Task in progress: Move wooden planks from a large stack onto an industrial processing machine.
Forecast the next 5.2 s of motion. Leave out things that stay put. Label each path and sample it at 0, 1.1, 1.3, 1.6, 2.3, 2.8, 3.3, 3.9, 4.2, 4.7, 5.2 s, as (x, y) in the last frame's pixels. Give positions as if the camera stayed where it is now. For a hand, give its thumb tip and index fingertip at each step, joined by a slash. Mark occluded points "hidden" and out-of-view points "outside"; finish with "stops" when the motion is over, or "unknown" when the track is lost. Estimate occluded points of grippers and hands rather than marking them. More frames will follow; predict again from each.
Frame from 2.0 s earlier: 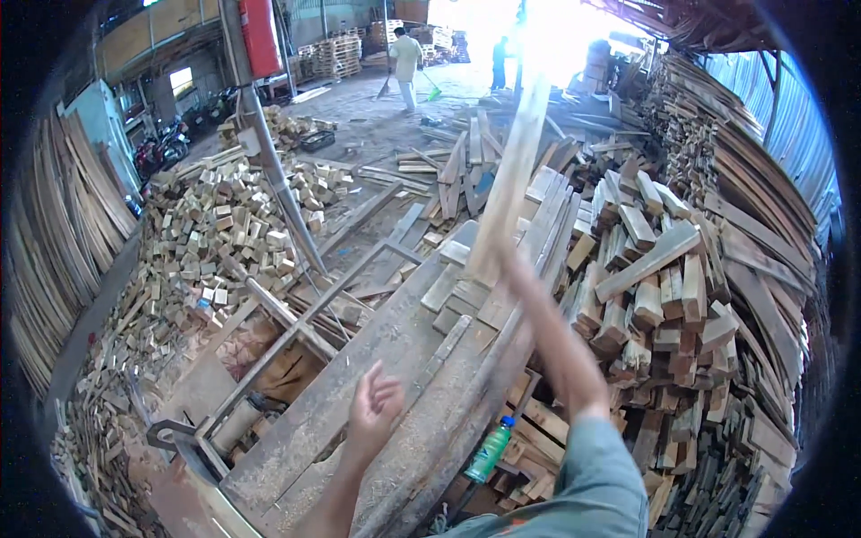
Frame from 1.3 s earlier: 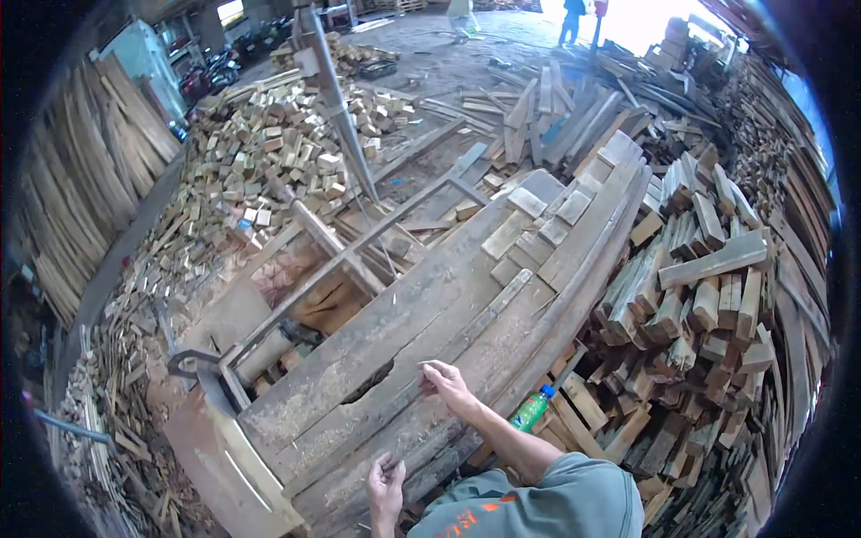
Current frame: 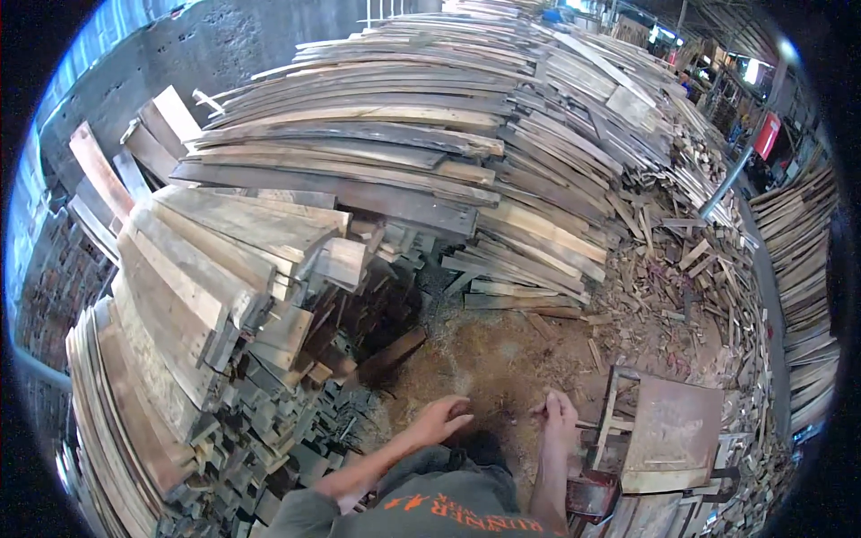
long dark weathered plank: (352, 133) (339, 122) (337, 123) (340, 130) (324, 240) (432, 408) (584, 513) (752, 297) (776, 382) hidden outside
left hand: (472, 421)/(469, 403) (417, 309)/(402, 311) (418, 311)/(402, 312) (423, 314)/(406, 311) (348, 282)/(383, 277) (292, 263)/(333, 253) (375, 307)/(412, 300) (675, 200)/(697, 152) unknown
right hand: (556, 395)/(547, 392) (474, 170)/(458, 140) (475, 165)/(454, 139) (474, 173)/(445, 144) (614, 450)/(605, 418) outside unknown

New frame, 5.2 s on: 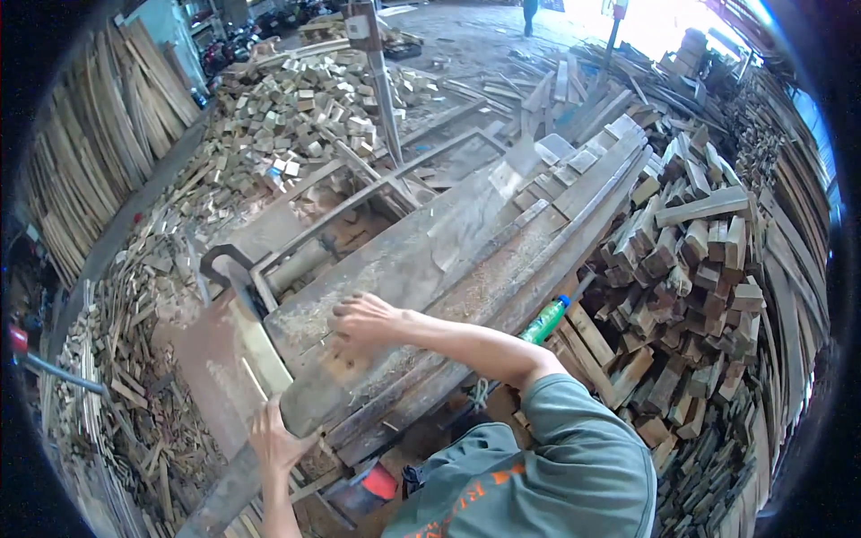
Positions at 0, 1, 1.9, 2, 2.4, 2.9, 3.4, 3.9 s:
long dark weathered plank: (361, 343) (406, 336) (386, 351) (389, 359) (379, 359) (383, 347) (395, 340) (385, 392)
left hand: (317, 431)/(277, 397) (365, 425)/(339, 394) outside outside outside/(204, 511) outside/(170, 501) outside/(151, 509) outside/(183, 535)
right hand: (333, 342)/(343, 327) (386, 338)/(390, 323) (407, 304)/(422, 292) (406, 301)/(420, 295) (408, 297)/(418, 290) (410, 270)/(409, 251) (476, 237)/(489, 222) (527, 217)/(526, 225)

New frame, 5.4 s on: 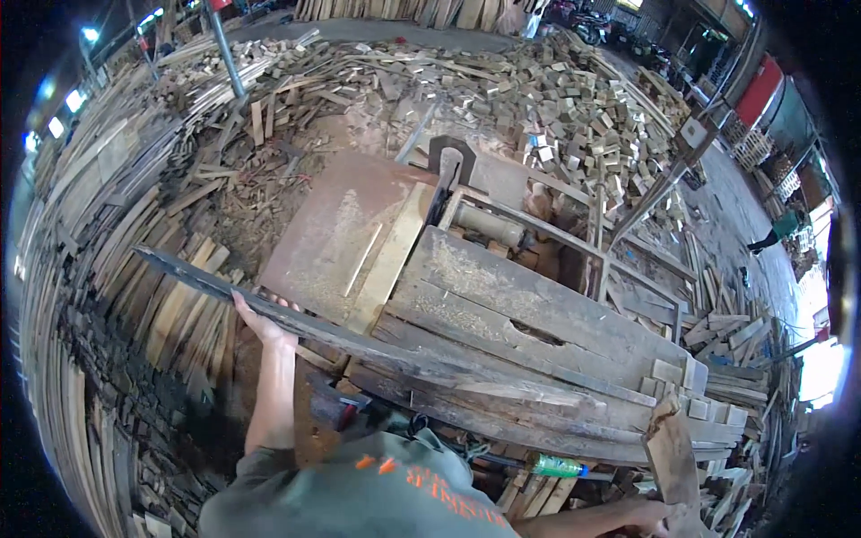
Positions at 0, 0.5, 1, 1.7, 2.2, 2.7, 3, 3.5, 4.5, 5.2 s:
long dark weathered plank: (357, 343) (326, 362) (374, 370) (427, 384) (424, 382) (419, 382) (416, 382) (384, 375) (351, 321) (506, 318)
short broken wood piece: (674, 464) outside hidden hidden hidden hidden hidden hidden hidden hidden
left hand: (232, 294)/(262, 297) (247, 332)/(278, 329) (256, 318)/(275, 315) (216, 343)/(268, 298) (218, 341)/(265, 300) (222, 343)/(272, 300) (223, 349)/(272, 303) (222, 354)/(265, 305) (284, 318)/(298, 315) (367, 375)/(351, 358)
right hand: (693, 476)/(695, 480) (467, 140)/(467, 108) (497, 408)/(512, 375) (491, 420)/(506, 389) (477, 425)/(503, 388) (442, 422)/(468, 377) (427, 420)/(450, 372) (438, 378)/(449, 362) (446, 356)/(456, 333) (521, 311)/(527, 312)

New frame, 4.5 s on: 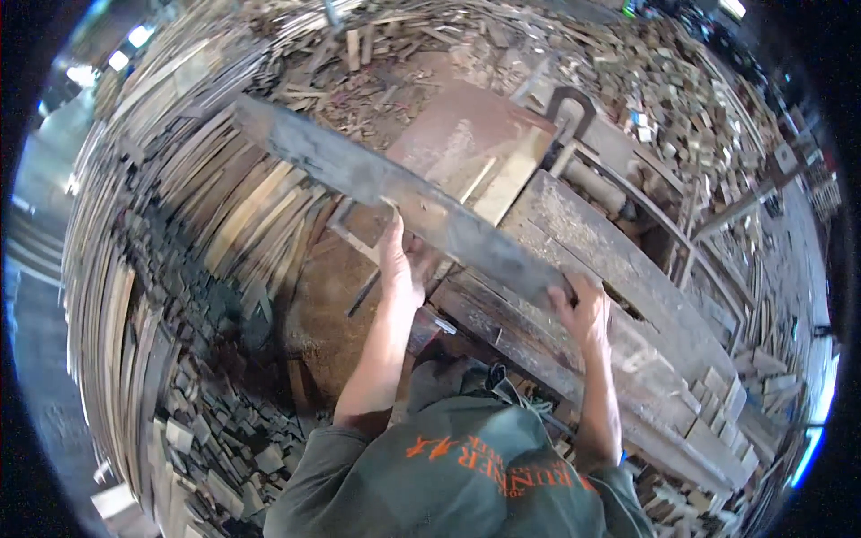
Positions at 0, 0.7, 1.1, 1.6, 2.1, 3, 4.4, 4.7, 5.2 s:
long dark weathered plank: (464, 235) (599, 273) (625, 311) (618, 309) (612, 311) (596, 305) (512, 192) (452, 168) (525, 235)
left hand: (394, 220)/(401, 223) (461, 298)/(448, 277) (449, 286)/(431, 272) (441, 283)/(423, 271) (444, 282)/(428, 271) (442, 287)/(428, 277) (596, 336)/(584, 317) (533, 285)/(524, 264) (570, 273)/(573, 277)
right hand: (553, 292)/(565, 270) (614, 269)/(617, 273) (610, 280)/(612, 284) (600, 284)/(607, 284) (594, 282)/(600, 293) (593, 292)/(595, 298) (578, 244)/(586, 257) (560, 281)/(561, 222) (685, 416)/(683, 354)

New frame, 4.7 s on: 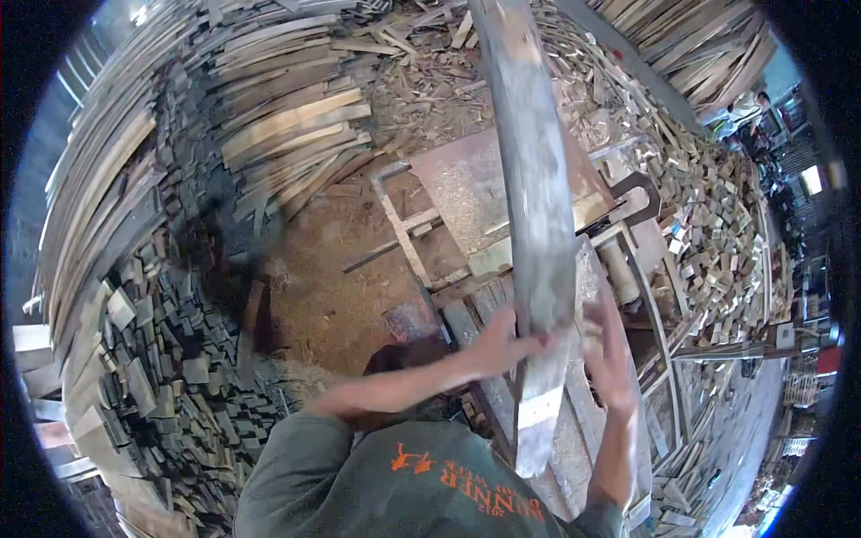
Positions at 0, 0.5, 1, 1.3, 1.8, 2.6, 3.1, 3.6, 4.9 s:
long dark weathered plank: (538, 202) (555, 286) (547, 322) (569, 350) (550, 360) (540, 380) (522, 349) (510, 361) (386, 425)
left hand: (552, 343)/(550, 319) (586, 348)/(582, 351) (570, 365)/(562, 369) (553, 418)/(557, 399) (529, 345)/(525, 360) (531, 350)/(524, 359) (522, 355)/(515, 361) (510, 352)/(505, 358) (334, 355)/(337, 357)
right hand: (578, 352)/(600, 301) (609, 507)/(633, 458) (591, 512)/(613, 468) (593, 499)/(599, 486) (575, 496)/(572, 497) outside outside outside outside/(480, 529)

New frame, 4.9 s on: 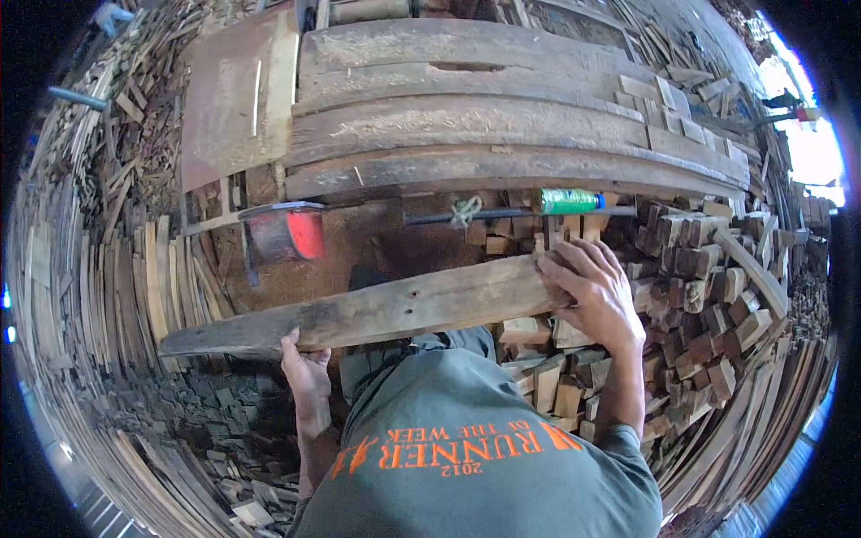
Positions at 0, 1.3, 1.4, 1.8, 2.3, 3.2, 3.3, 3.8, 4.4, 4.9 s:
long dark weathered plank: (397, 307) (337, 325) (333, 327) (257, 334) (196, 330) stops
left hand: (289, 332)/(298, 329) (355, 309)/(365, 317) (347, 309)/(359, 318) (245, 328)/(263, 345) (321, 367)/(327, 371) (168, 454)/(168, 459) (157, 457)/(155, 469) (157, 437)/(151, 453) stops
right hand: (563, 308)/(549, 263) (502, 325)/(505, 313) (494, 320)/(496, 310) (403, 332)/(397, 313) (352, 299)/(348, 286) (299, 314)/(298, 307) (287, 316)/(287, 307) (213, 320)/(214, 315) (174, 335)/(180, 331) (209, 324)/(219, 314)

